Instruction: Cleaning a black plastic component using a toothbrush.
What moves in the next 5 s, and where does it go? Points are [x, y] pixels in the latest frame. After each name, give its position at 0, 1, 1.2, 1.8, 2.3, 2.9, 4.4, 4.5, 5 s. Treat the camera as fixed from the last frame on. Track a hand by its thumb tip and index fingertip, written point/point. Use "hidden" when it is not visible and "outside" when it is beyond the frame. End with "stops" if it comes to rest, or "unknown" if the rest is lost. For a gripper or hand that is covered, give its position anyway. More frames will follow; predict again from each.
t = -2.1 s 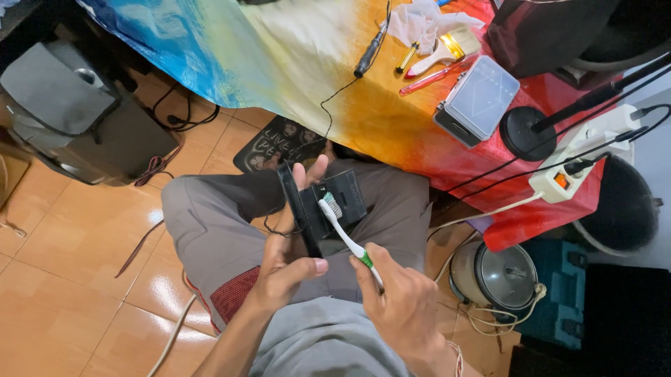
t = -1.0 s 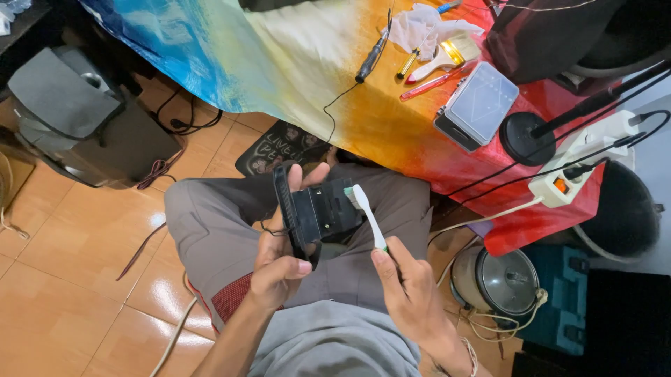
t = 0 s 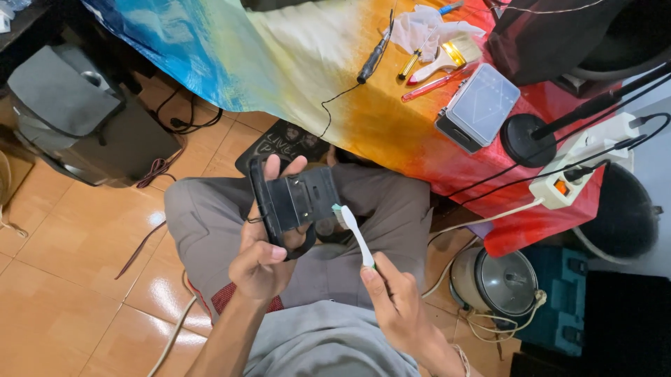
black plastic component: [287, 205] [308, 213] [314, 214] [312, 209] [303, 209] [328, 221] [308, 208] [301, 204] [301, 203]
white and green toothbrush: [365, 251] [396, 239] [372, 256] [349, 276] [340, 266] [345, 255] [339, 272] [339, 277] [339, 261]
left hand: [275, 261]/[281, 162] [294, 275]/[305, 172] [312, 275]/[315, 171] [315, 285]/[287, 178] [320, 276]/[307, 240] [328, 288]/[327, 243] [307, 272]/[288, 166] [282, 246]/[277, 160] [281, 245]/[276, 166]
right hand: [367, 273]/[368, 288] [395, 264]/[379, 240] [378, 279]/[359, 263] [356, 298]/[346, 287] [343, 289]/[335, 277] [347, 277]/[341, 270] [343, 291]/[337, 298] [343, 297]/[338, 302] [340, 279]/[332, 274]

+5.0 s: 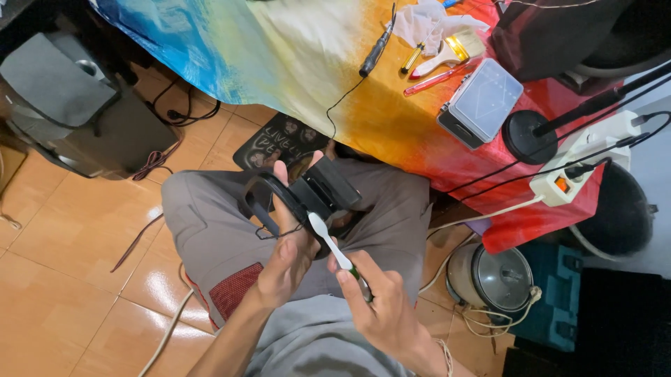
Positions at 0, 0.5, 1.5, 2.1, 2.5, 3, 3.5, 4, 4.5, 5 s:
black plastic component: [304, 200] [290, 192] [328, 224] [318, 214] [326, 212] [355, 206] [318, 210] [290, 217] [310, 219] [293, 209]
white and green toothbrush: [342, 259] [343, 276] [346, 260] [343, 259] [371, 240] [387, 234] [348, 253] [342, 267] [341, 254] [349, 258]
left hand: [284, 243]/[278, 162] [253, 225]/[258, 154] [279, 196]/[329, 221] [291, 198]/[325, 185] [333, 236]/[361, 222] [323, 209]/[311, 241] [315, 209]/[353, 205] [242, 192]/[279, 175] [285, 208]/[329, 193] [265, 203]/[291, 156]
right hand: [343, 277]/[334, 272] [346, 293]/[344, 297] [351, 280]/[341, 279] [349, 280]/[340, 288] [353, 268]/[358, 249] [366, 252]/[366, 243] [343, 269]/[343, 252] [343, 282]/[338, 274] [338, 270]/[336, 261] [348, 273]/[346, 272]

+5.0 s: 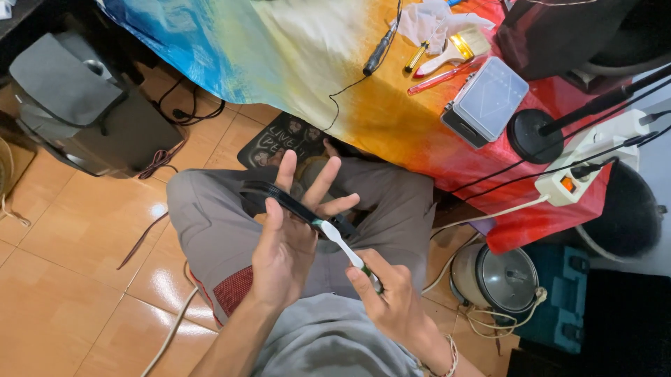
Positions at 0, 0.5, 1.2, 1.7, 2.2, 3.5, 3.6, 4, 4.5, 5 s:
black plastic component: [297, 206] [300, 209] [317, 215] [302, 217] [309, 213] [291, 206] [293, 213] [301, 218] [288, 277] [287, 282]
white and green toothbrush: [352, 256] [357, 247] [358, 252] [353, 271] [353, 274] [385, 221] [383, 216] [381, 196] [390, 218] [396, 229]
left hand: [269, 200]/[295, 153] [299, 217]/[317, 165] [308, 222]/[341, 178] [279, 212]/[316, 168] [290, 215]/[326, 171] [310, 225]/[311, 199] [306, 231]/[312, 196] [304, 246]/[304, 206] [293, 302]/[311, 256] [296, 303]/[312, 257]
right hand: [352, 271]/[350, 269] [357, 265]/[355, 264] [356, 270]/[354, 266] [350, 285]/[353, 279] [349, 287]/[348, 277] [387, 232]/[380, 212] [385, 226]/[375, 207] [382, 202]/[371, 188] [388, 212]/[376, 202] [405, 217]/[384, 211]

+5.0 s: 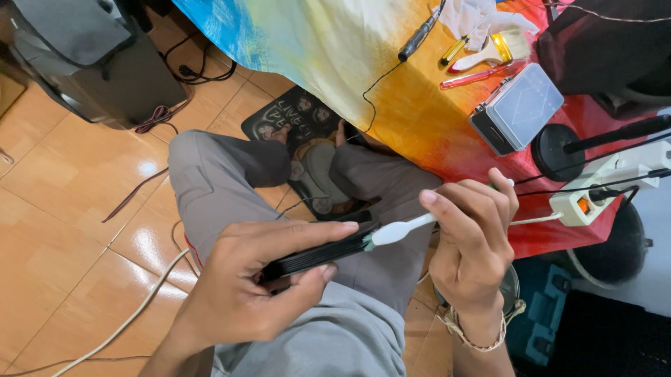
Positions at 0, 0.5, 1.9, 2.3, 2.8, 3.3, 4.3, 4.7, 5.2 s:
black plastic component: [318, 254] [319, 248] [305, 256] [307, 253] [317, 233] [334, 231] [358, 240] [354, 242] [358, 235]
white and green toothbrush: [432, 217] [435, 212] [411, 219] [440, 211] [432, 209] [404, 227] [408, 232] [436, 235] [415, 247]
left hand: [323, 278]/[349, 232] [329, 274]/[346, 222] [329, 276]/[342, 186] [317, 273]/[328, 182] [326, 260]/[338, 221] [347, 258]/[359, 220] [354, 254]/[354, 249] [336, 253]/[321, 249] [349, 263]/[353, 251]
right hand: [441, 206]/[424, 196] [440, 203]/[426, 195] [390, 219]/[370, 215] [424, 212]/[403, 203] [432, 206]/[420, 196] [399, 226]/[356, 221] [405, 235]/[391, 217] [434, 232]/[426, 225] [419, 249]/[396, 241]

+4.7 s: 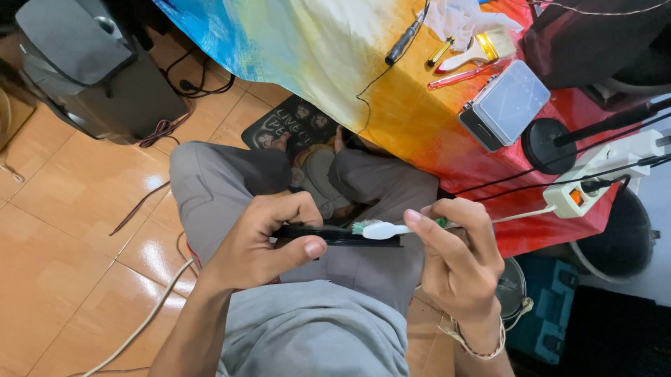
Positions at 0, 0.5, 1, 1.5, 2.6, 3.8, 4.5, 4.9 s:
black plastic component: [338, 236] [341, 228] [342, 222] [327, 234] [331, 228] [338, 226] [345, 238] [346, 227]
white and green toothbrush: [417, 226] [398, 238] [404, 232] [418, 230] [400, 228] [393, 234] [410, 227] [433, 224]
left hand: [320, 247]/[306, 243] [333, 256]/[337, 245] [329, 257]/[329, 246] [316, 278]/[314, 243] [344, 273]/[340, 234] [355, 259]/[345, 232] [332, 239]/[344, 236] [325, 234]/[331, 237]
right hand: [417, 224]/[406, 217] [403, 241]/[378, 233] [405, 234]/[387, 225] [422, 240]/[398, 223] [401, 239]/[372, 221] [386, 250]/[358, 228] [413, 238]/[387, 220] [433, 238]/[407, 218]

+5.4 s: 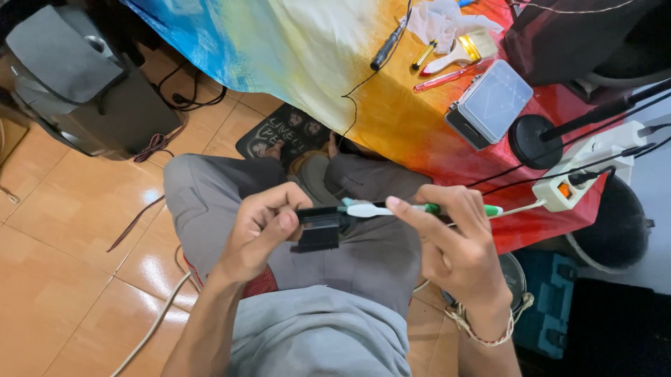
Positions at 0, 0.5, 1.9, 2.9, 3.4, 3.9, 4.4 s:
black plastic component: [330, 222] [321, 205] [218, 184] [201, 193] [224, 185] [227, 197] [225, 192]
white and green toothbrush: [419, 209] [397, 188] [270, 234] [298, 249] [277, 236] [280, 247] [280, 249]
left hand: [298, 215]/[309, 223] [281, 203]/[313, 194] [163, 186]/[215, 142] [147, 172]/[206, 195] [199, 176]/[263, 181] [209, 171]/[267, 159] [180, 192]/[291, 166]
right hand: [420, 224]/[390, 201] [392, 196]/[378, 175] [274, 252]/[258, 227] [303, 266]/[290, 241] [283, 251]/[266, 231] [288, 261]/[274, 242] [282, 263]/[276, 244]

